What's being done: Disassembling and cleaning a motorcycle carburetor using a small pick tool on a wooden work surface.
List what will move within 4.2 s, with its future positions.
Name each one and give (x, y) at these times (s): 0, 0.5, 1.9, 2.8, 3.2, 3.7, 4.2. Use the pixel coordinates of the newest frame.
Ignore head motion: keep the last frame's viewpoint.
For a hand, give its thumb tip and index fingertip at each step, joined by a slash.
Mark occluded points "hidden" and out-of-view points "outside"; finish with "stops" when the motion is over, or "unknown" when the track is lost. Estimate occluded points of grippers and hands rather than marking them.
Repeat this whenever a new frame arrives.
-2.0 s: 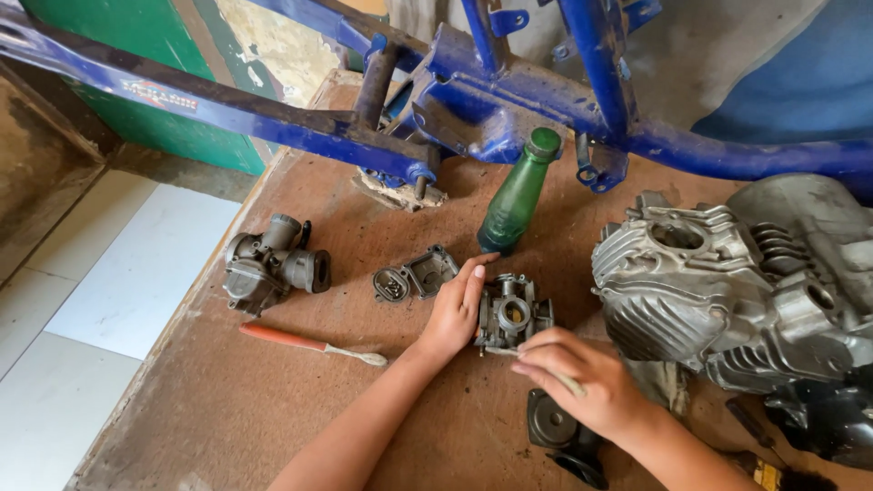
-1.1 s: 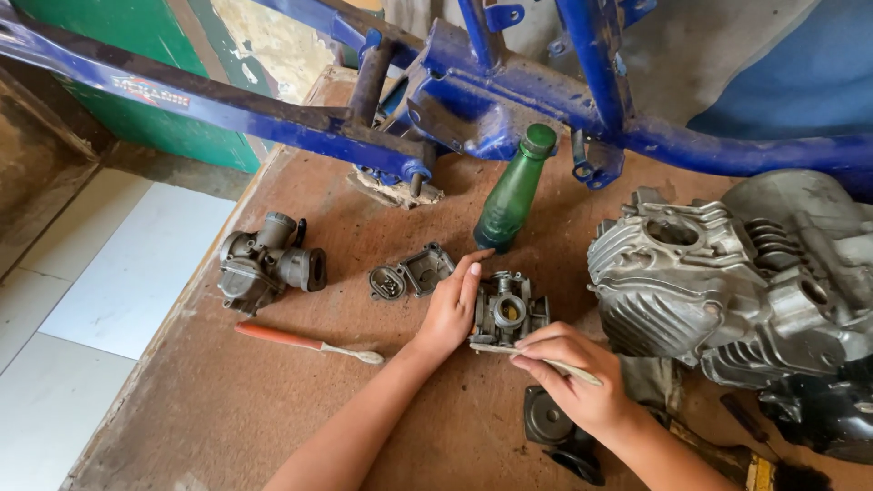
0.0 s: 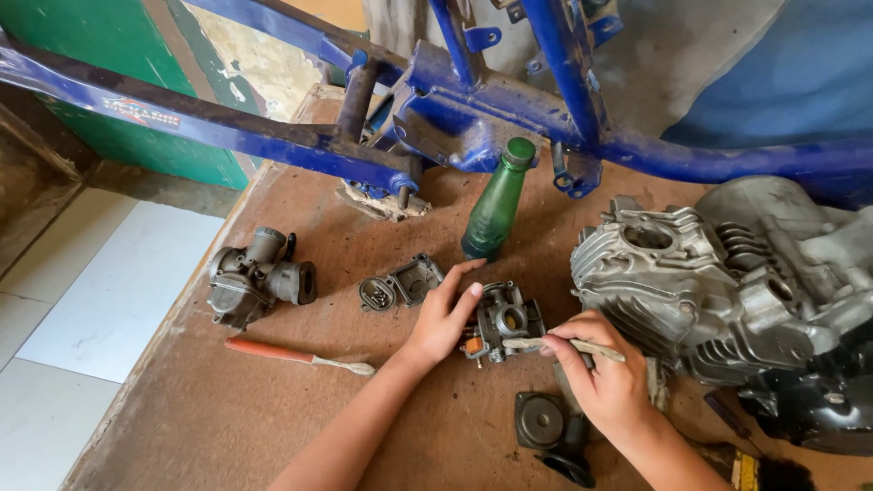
open carburetor body with orange float: (503, 322) (503, 328) (523, 311) (522, 316) stops
slim beige cleaning brush: (563, 345) (580, 357) (588, 388) (538, 367) (520, 378) (521, 385) (520, 374)
left hand: (475, 290)/(481, 265) (492, 321)/(490, 271) (537, 360)/(500, 261) (516, 364)/(498, 272) (506, 356)/(494, 272) (511, 367)/(501, 278) (524, 364)/(501, 278)
right hand: (547, 343)/(558, 332) (562, 356)/(577, 341) (566, 398)/(562, 374) (523, 380)/(521, 362) (501, 389)/(500, 363) (506, 403)/(504, 379) (501, 389)/(503, 386)

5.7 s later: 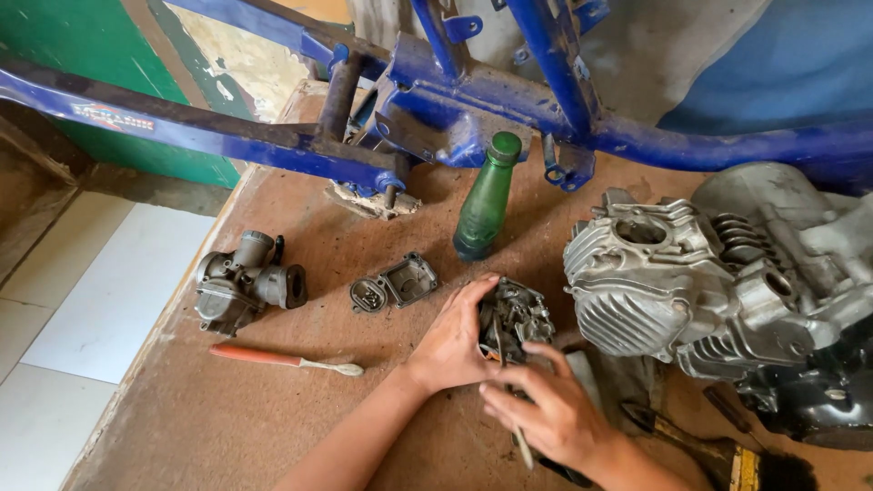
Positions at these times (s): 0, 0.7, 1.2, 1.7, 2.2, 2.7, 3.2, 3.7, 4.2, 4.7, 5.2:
open carburetor body with orange float: (514, 319) (513, 319) (515, 318) (498, 324) (489, 331) (487, 331) (495, 326) (500, 327) (497, 325) (501, 328) (509, 323)
slim beige cleaning brush: (513, 398) (504, 401) (505, 393) (521, 331) (506, 301) (497, 291) (511, 327) (516, 327) (494, 328) (513, 318) (565, 338)
left hand: (505, 366)/(492, 279) (503, 363)/(492, 278) (487, 359)/(489, 273) (511, 378)/(481, 267) (501, 387)/(474, 259) (499, 385)/(475, 261) (500, 384)/(480, 263) (490, 383)/(478, 257) (493, 379)/(475, 256) (494, 379)/(479, 259) (494, 377)/(483, 261)
right hand: (491, 408)/(486, 392) (481, 414)/(480, 401) (486, 406)/(481, 390) (508, 339)/(512, 292) (494, 304)/(508, 284) (485, 299)/(500, 280) (510, 339)/(517, 321) (531, 337)/(530, 267) (499, 333)/(488, 295) (518, 322)/(527, 301) (577, 344)/(594, 320)

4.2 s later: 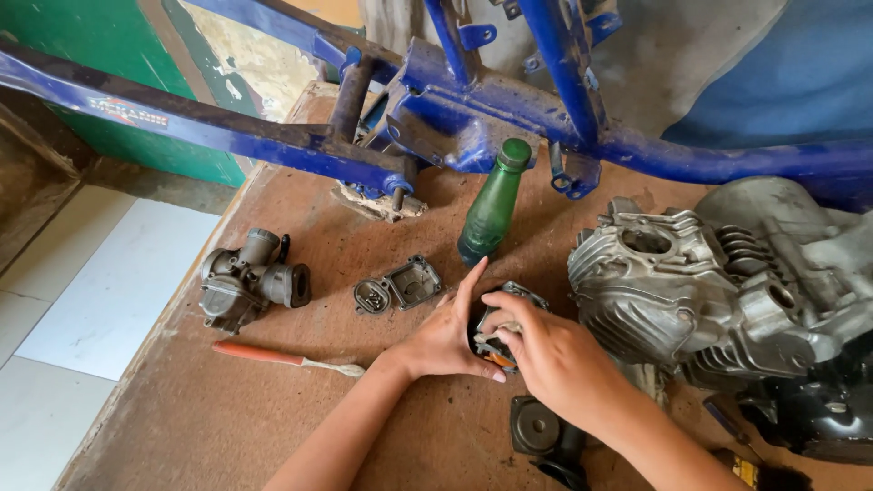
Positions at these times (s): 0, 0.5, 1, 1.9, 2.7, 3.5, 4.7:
slim beige cleaning brush: (501, 330) (521, 321) (571, 342) (549, 359) (557, 377) (579, 370) (569, 336)
left hand: (496, 381)/(482, 259) (498, 381)/(485, 262) (497, 379)/(489, 264) (497, 340)/(497, 268) (503, 335)/(496, 282) (507, 337)/(496, 273) (507, 368)/(508, 289)
right hand: (506, 336)/(496, 298) (525, 325)/(535, 304) (583, 348)/(601, 324) (537, 398)/(538, 375) (541, 418)/(542, 396) (563, 400)/(567, 367) (560, 345)/(574, 332)

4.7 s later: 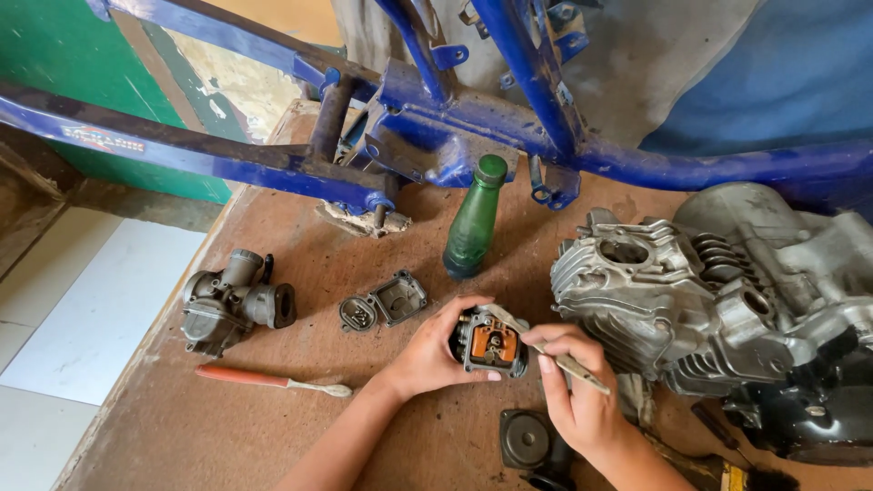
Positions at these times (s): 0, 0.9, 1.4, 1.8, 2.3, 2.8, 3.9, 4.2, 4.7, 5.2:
slim beige cleaning brush: (548, 349) (538, 371) (529, 370) (516, 337) (532, 351) (536, 359) (555, 364) (566, 398) (584, 386) (550, 381)
right hand: (540, 359)/(553, 346) (524, 383)/(556, 384) (517, 382)/(543, 382) (516, 335)/(526, 282) (536, 356)/(547, 328) (538, 368)/(557, 351) (559, 369)/(568, 332) (558, 409)/(577, 395) (586, 395)/(606, 387) (555, 393)/(566, 385)

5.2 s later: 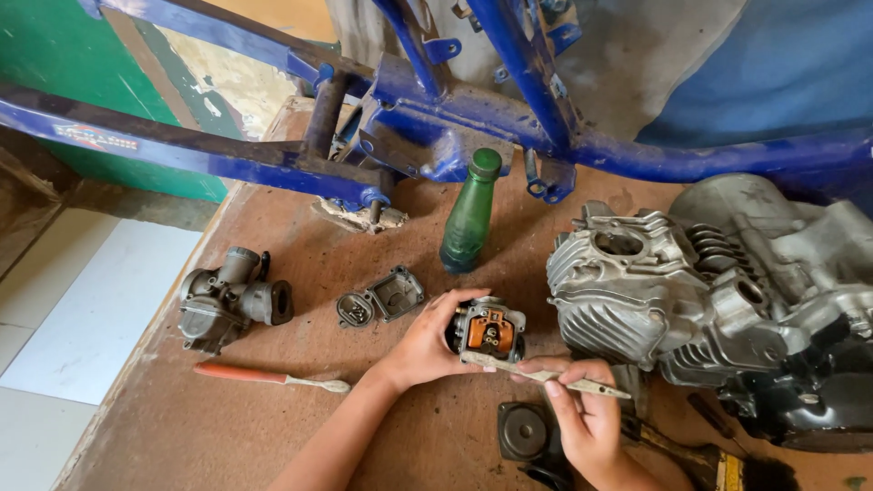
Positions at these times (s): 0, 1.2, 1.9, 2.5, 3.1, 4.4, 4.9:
slim beige cleaning brush: (546, 375) (589, 383) (605, 393) (591, 389) (512, 383) (523, 379) (537, 378)
right hand: (551, 387)/(562, 379) (593, 390)/(610, 384) (606, 399)/(626, 393) (579, 400)/(599, 396) (512, 420)/(505, 399) (516, 407)/(509, 388) (526, 407)/(520, 384)

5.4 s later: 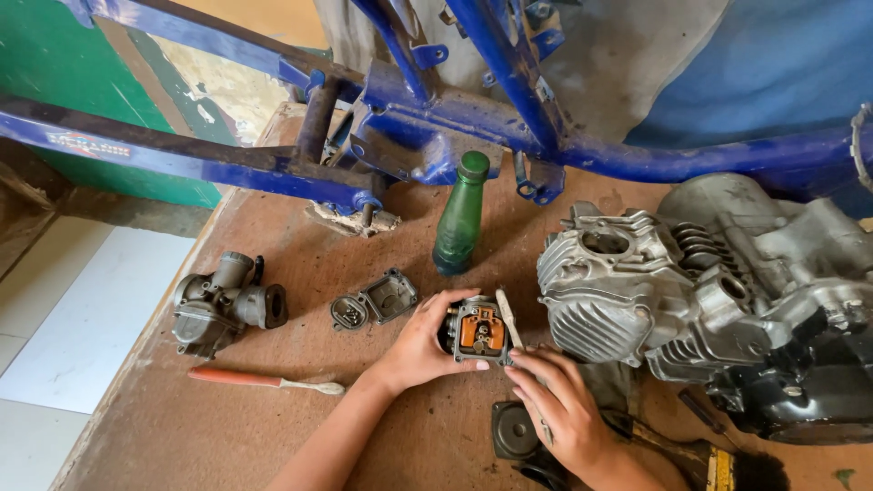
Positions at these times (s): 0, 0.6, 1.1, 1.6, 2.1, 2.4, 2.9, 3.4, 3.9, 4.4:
slim beige cleaning brush: (524, 363) (526, 381) (538, 378) (519, 384) (516, 407) (520, 408) (508, 412) (508, 407) (515, 404) (506, 360)
right hand: (514, 392)/(506, 366) (513, 414)/(506, 384) (524, 408)/(512, 383) (505, 408)/(492, 386) (498, 443)/(486, 414) (508, 445)/(495, 414) (497, 453)/(488, 437) (491, 442)/(482, 411) (493, 436)/(485, 411) (487, 366)/(482, 343)

